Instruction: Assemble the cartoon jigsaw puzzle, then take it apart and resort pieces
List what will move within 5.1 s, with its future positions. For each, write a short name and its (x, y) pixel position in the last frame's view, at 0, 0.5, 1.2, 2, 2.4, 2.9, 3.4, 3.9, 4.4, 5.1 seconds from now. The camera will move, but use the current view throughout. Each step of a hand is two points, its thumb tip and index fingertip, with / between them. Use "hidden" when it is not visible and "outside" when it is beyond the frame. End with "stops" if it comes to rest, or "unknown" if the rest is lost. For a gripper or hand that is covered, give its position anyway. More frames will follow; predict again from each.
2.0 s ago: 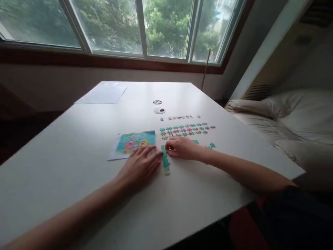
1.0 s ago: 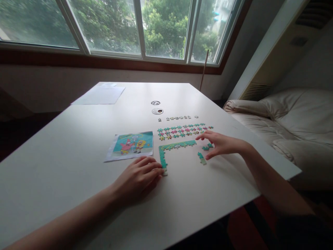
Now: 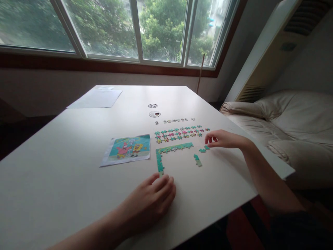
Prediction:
teal puzzle edge piece: (207, 147) (207, 147) (207, 147) (204, 145) (196, 148) (198, 151) (196, 155) stops
left hand: (167, 196)/(175, 189) (210, 195)/(208, 177) (211, 198)/(211, 181) stops
right hand: (208, 147)/(208, 146) (211, 144)/(210, 144) (207, 151)/(206, 147) (205, 147)/(203, 146) (201, 150)/(196, 150) (201, 152)/(197, 151) (198, 156)/(195, 155) (197, 157)/(195, 156) (206, 145)/(207, 145) (204, 154)/(207, 153)

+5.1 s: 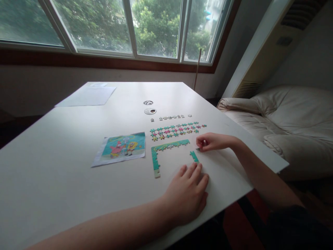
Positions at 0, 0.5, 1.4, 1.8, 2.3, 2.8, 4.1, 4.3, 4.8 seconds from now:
teal puzzle edge piece: (199, 147) (196, 143) (192, 148) (192, 149) (193, 151) (192, 148) stops
left hand: (208, 195)/(208, 177) (208, 195)/(210, 179) (208, 196)/(210, 180) (208, 196)/(210, 180) (208, 197)/(210, 182) (207, 194)/(208, 181) (207, 193)/(207, 178) (207, 193)/(207, 178) (173, 173)/(178, 162)
right hand: (200, 151)/(203, 150) (200, 144)/(196, 144) (193, 150)/(189, 147) (193, 149)/(190, 148) (195, 156)/(193, 150) (193, 150)/(192, 145) (191, 147)/(190, 144) (191, 147)/(190, 144) (201, 158)/(190, 141)

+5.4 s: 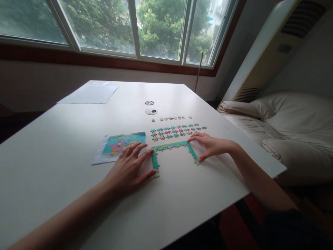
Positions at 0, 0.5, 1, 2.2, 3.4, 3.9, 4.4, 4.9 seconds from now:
left hand: (153, 170)/(153, 152) (155, 171)/(152, 150) (154, 171)/(153, 151) (145, 176)/(136, 161) (148, 176)/(142, 158) (147, 175)/(142, 158) (146, 176)/(142, 158) (153, 181)/(156, 180)

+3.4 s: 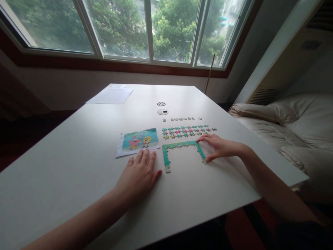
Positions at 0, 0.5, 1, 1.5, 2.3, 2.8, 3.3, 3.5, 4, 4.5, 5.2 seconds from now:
pale green puzzle piece: (200, 118) (200, 118) (200, 118) (200, 118) (200, 118) (200, 119) (185, 155) (186, 156) (186, 156) (185, 161) (176, 166)
left hand: (159, 169)/(154, 153) (158, 169)/(154, 153) (157, 169)/(154, 153) (164, 174)/(166, 173) (165, 175)/(167, 175) (165, 175)/(167, 175) (165, 175)/(167, 174) (165, 175)/(167, 173) (165, 175)/(168, 173) (163, 173)/(168, 173) (163, 172)/(169, 172)
right hand: (207, 162)/(197, 143) (208, 162)/(197, 142) (207, 162)/(197, 143) (208, 162)/(197, 143) (201, 120)/(200, 117) (199, 121)/(199, 118) (188, 155)/(187, 153) (195, 147)/(194, 147) (196, 146)/(195, 147) (188, 167)/(187, 162) (176, 172)/(176, 164)

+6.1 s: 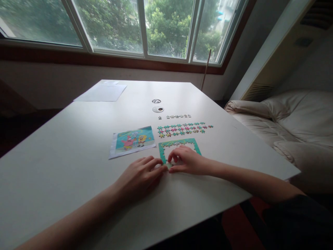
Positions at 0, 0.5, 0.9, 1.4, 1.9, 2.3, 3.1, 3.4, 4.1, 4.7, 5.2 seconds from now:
pink and yellow puzzle piece: (186, 115) (186, 115) (186, 115) (186, 115) (186, 115) (186, 115) (185, 116) (185, 116) (176, 160) (173, 163) (173, 165)
right hand: (169, 173)/(170, 163) (187, 160)/(187, 156) (202, 160)/(192, 140) (202, 156)/(192, 140) (191, 121)/(190, 119) (187, 119)/(186, 114) (187, 119)/(183, 115) (187, 120)/(185, 116) (177, 162)/(176, 159) (175, 165)/(173, 164) (179, 153)/(178, 153)

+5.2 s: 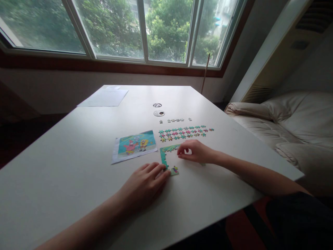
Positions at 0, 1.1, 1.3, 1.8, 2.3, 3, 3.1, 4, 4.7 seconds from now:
yellow and green puzzle piece: (174, 121) (174, 121) (174, 121) (173, 121) (173, 121) (181, 169) stops
left hand: (164, 179)/(171, 174) (166, 186)/(175, 175) stops
right hand: (180, 157)/(179, 158) (185, 153)/(185, 150) (182, 137)/(182, 136) (173, 123)/(173, 121) (175, 123)/(174, 121) (186, 170)/(184, 167) (184, 172)/(183, 169) (183, 170)/(180, 170) (181, 170)/(182, 171)

